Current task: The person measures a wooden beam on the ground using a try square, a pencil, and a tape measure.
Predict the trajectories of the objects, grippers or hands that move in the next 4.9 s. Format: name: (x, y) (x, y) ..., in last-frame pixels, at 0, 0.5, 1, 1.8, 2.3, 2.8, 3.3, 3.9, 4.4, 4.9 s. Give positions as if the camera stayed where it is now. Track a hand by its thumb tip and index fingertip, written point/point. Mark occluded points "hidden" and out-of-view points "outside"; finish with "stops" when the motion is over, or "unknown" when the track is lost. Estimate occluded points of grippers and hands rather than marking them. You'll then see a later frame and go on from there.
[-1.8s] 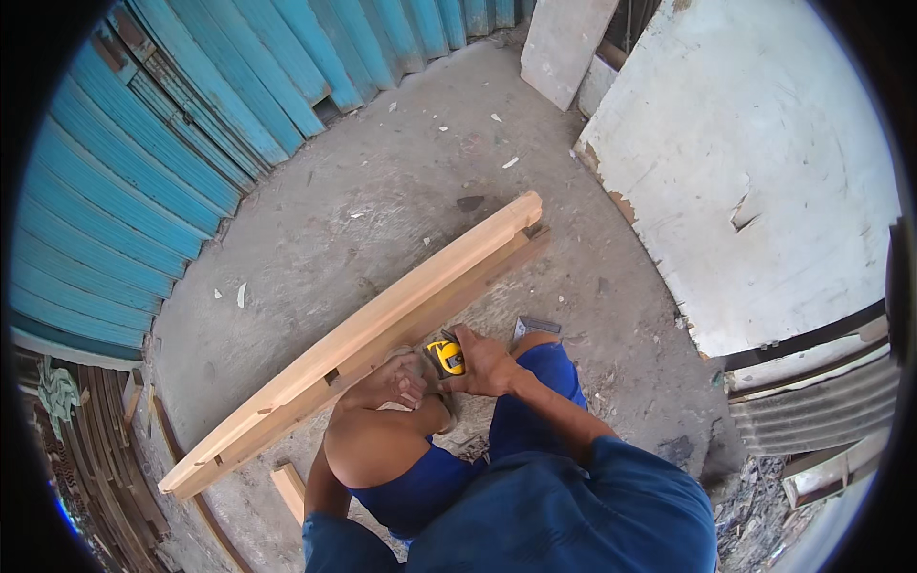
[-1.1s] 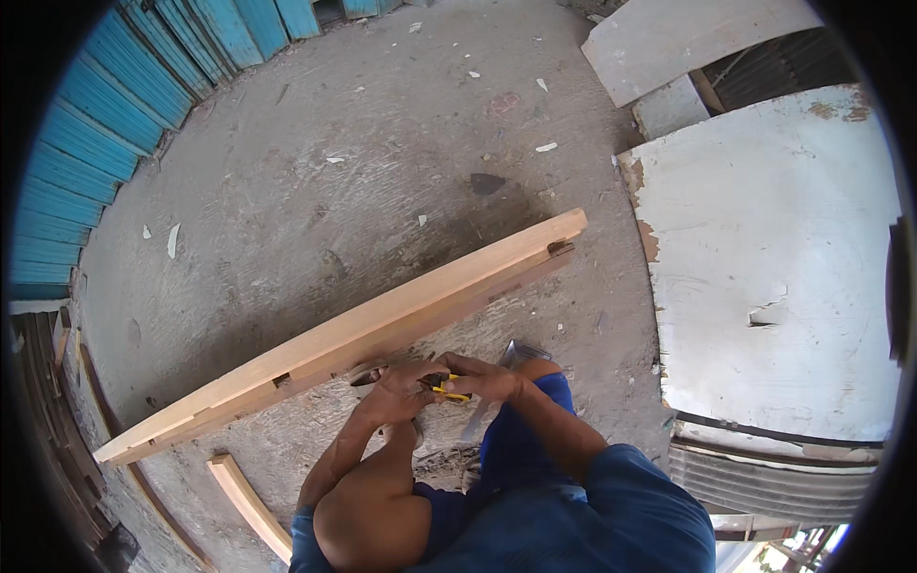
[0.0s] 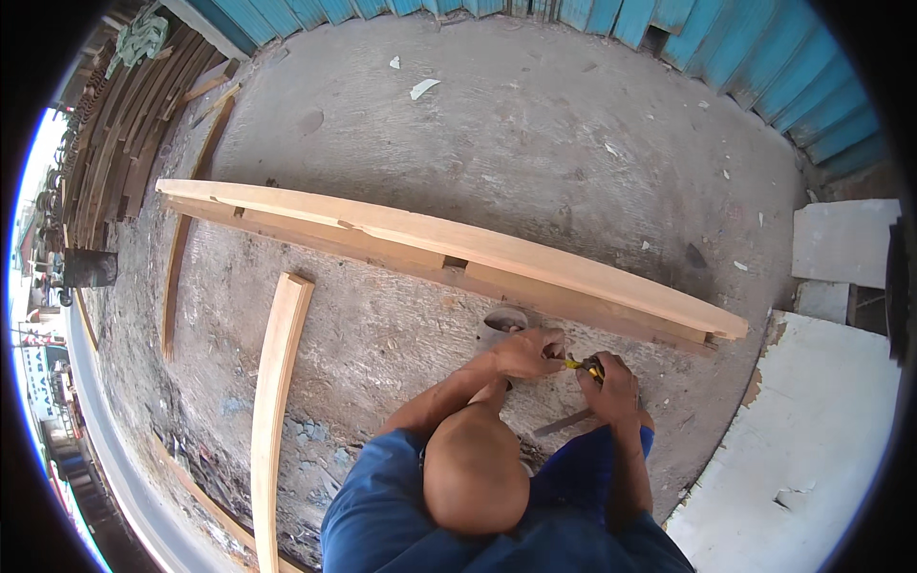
yellow tape measure: (592, 368) (701, 334) (656, 289) (636, 285) stops
left hand: (563, 369)/(555, 355) (344, 226)/(340, 226) (424, 234)/(420, 214) (427, 227)/(426, 223) (430, 228)/(427, 223) (445, 235)/(444, 228) stops
right hand: (584, 374)/(597, 365) (694, 330)/(706, 327) (649, 291)/(665, 286) (628, 288)/(649, 277) (632, 291)/(649, 287) (631, 289)/(650, 281) stops

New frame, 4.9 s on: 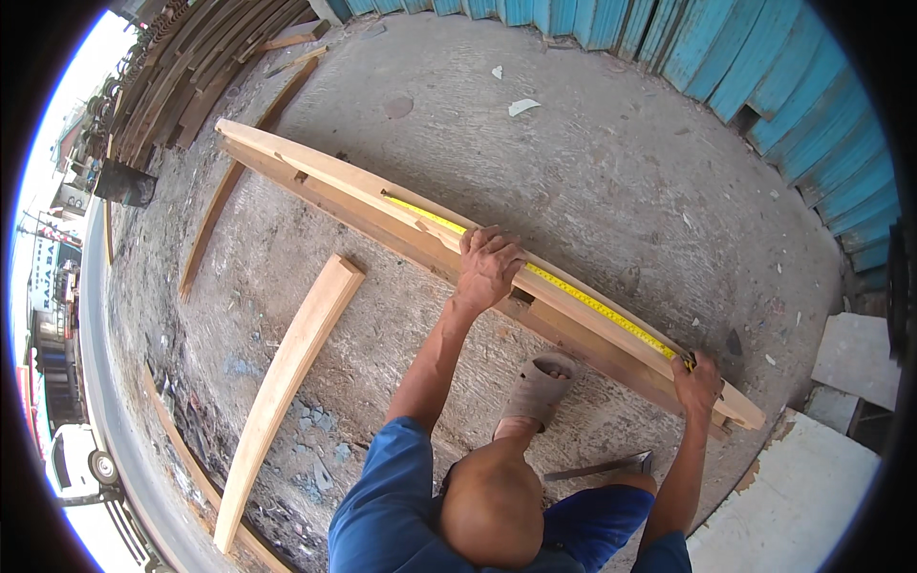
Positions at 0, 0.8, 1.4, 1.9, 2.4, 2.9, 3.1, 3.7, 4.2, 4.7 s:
yellow tape measure: (689, 361) (710, 402) (708, 418) (728, 427) (706, 426) (658, 426) (648, 425) (604, 402) (700, 396) (692, 386)
long pale wooden beam: (447, 226) (447, 226) (467, 240) (539, 292) (570, 316) (561, 308) (560, 306) (547, 298) stops
left hand: (520, 263)/(521, 256) (519, 282)/(508, 224) (455, 252)/(466, 219) (528, 306)/(539, 273) (551, 324)/(568, 285) (537, 311)/(534, 273) (537, 302)/(536, 270) (580, 402)/(590, 389) (511, 288)/(517, 286) (524, 290)/(524, 284)
right hand: (676, 362)/(693, 355) (701, 396)/(711, 401) (709, 413)/(706, 419) (726, 421)/(723, 429) (694, 419)/(696, 424) (646, 422)/(655, 425) (636, 421)/(647, 423) (590, 402)/(606, 395) (683, 394)/(699, 391) (680, 385)/(694, 382)

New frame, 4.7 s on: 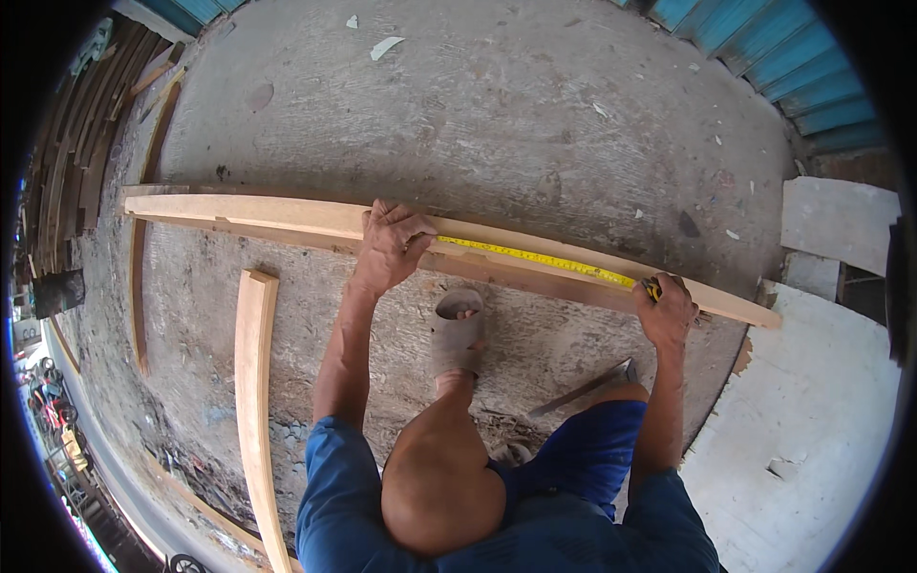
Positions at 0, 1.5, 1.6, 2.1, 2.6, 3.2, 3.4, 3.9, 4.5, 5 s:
yellow tape measure: (652, 289) (571, 274) (569, 274) (565, 273) (567, 272) (555, 278) (563, 281) (567, 281) (489, 296) (483, 298)
dark pencil: hidden (629, 304) (630, 303) (628, 296) (620, 287) (608, 275) (603, 270) (587, 267) (568, 316) (509, 280)
right hand: (639, 288)/(655, 280) (554, 282)/(586, 255) (552, 282)/(582, 255) (549, 279)/(575, 258) (549, 278)/(577, 255) (555, 258)/(568, 238) (584, 249)/(597, 224) (592, 245)/(567, 250) (571, 307)/(559, 295) (471, 313)/(493, 282)

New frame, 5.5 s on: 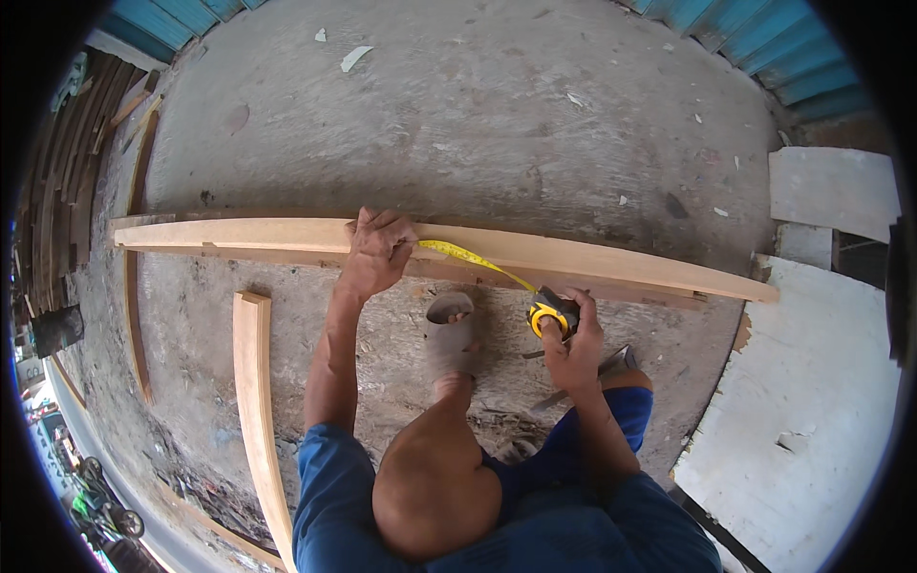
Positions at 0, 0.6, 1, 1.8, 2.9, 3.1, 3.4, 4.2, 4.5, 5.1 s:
yellow tape measure: (552, 315) (579, 269) (558, 274) (525, 256) stops
dark pencil: (573, 304) (609, 258) (577, 248) (523, 265) (514, 279) (512, 280) (510, 279) (508, 278) (509, 279) (528, 279)
right hand: (547, 320)/(567, 292) (578, 271)/(605, 250) (573, 260)/(577, 236) (507, 272)/(515, 273) (499, 274)/(499, 263) (496, 274)/(496, 262) (495, 273)/(494, 260) (493, 273)/(492, 259) (493, 272)/(493, 260) (503, 279)/(503, 255)

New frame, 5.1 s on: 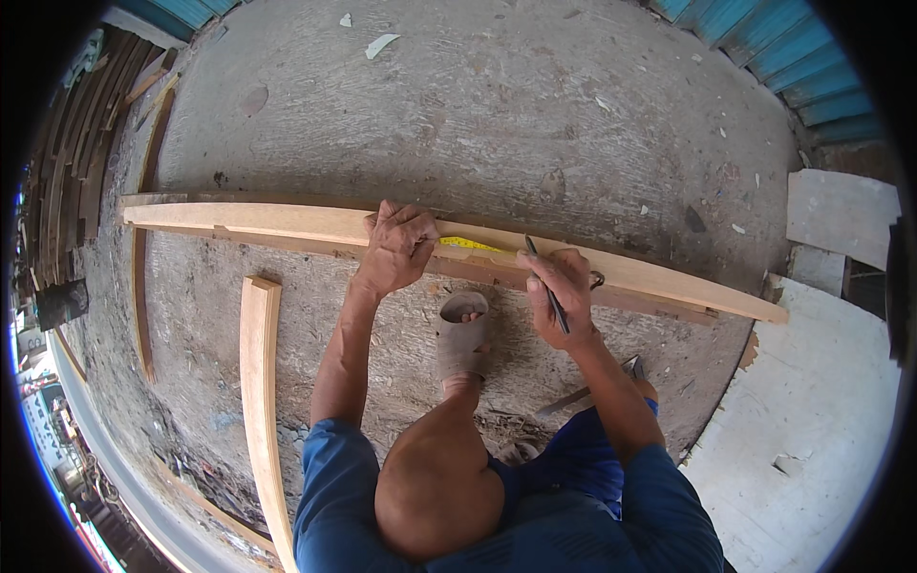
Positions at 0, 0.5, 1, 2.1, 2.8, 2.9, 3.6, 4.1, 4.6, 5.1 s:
yellow tape measure: (540, 265) (489, 294) (487, 318) (557, 352) stops
dark pencil: (547, 285) (542, 290) (508, 288) (659, 379) hidden hidden hidden (665, 330) (526, 303) (522, 284)
metal try square: (567, 398) (567, 398) (567, 398) (590, 386) (698, 318) (666, 293) (519, 188) (490, 97) (489, 268) (493, 277)
long pale wooden beam: (464, 238) (464, 238) (464, 238) (467, 244) (502, 252) (509, 252) (479, 243) stops
left hand: (427, 245)/(430, 240) (423, 253)/(426, 249) (455, 327)/(471, 310) (420, 255)/(421, 205) (430, 262)/(433, 217) (440, 264)/(443, 218) (465, 295)/(491, 247) (357, 137)/(379, 115) (463, 209)/(470, 200) (450, 265)/(477, 241)
right hand: (522, 284)/(524, 259) (504, 324)/(521, 288) (483, 330)/(496, 302) (629, 370)/(635, 364) (692, 386)/(681, 386) (651, 358)/(640, 356) (495, 285)/(490, 282) (621, 304)/(610, 269) (502, 293)/(498, 295) (493, 274)/(490, 279)

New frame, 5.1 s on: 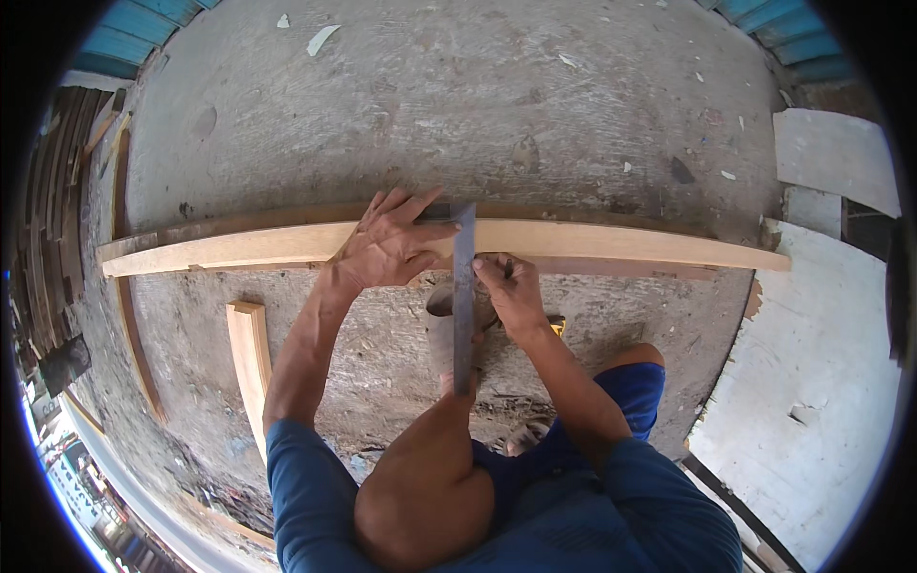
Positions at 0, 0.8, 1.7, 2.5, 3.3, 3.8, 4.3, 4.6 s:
dark pencil: (507, 268) (506, 267) (505, 268) (531, 284) (490, 287) (693, 334) (665, 338) (575, 317)
metal try square: (463, 284) (469, 282) (470, 281) (472, 279) (468, 273) (662, 289) (659, 321) (667, 347)
left hand: (427, 259)/(451, 230) (442, 262)/(466, 236) (441, 261)/(466, 237) (440, 258)/(466, 238) (426, 251)/(457, 234) (427, 259)/(427, 209) (416, 256)/(414, 219) (330, 258)/(324, 227)
right hand: (474, 261)/(472, 267) (480, 260)/(482, 277) (481, 260)/(483, 279) (525, 293)/(525, 269) (486, 289)/(485, 278) (669, 331)/(662, 316) (659, 337)/(670, 333) (568, 341)/(582, 298)

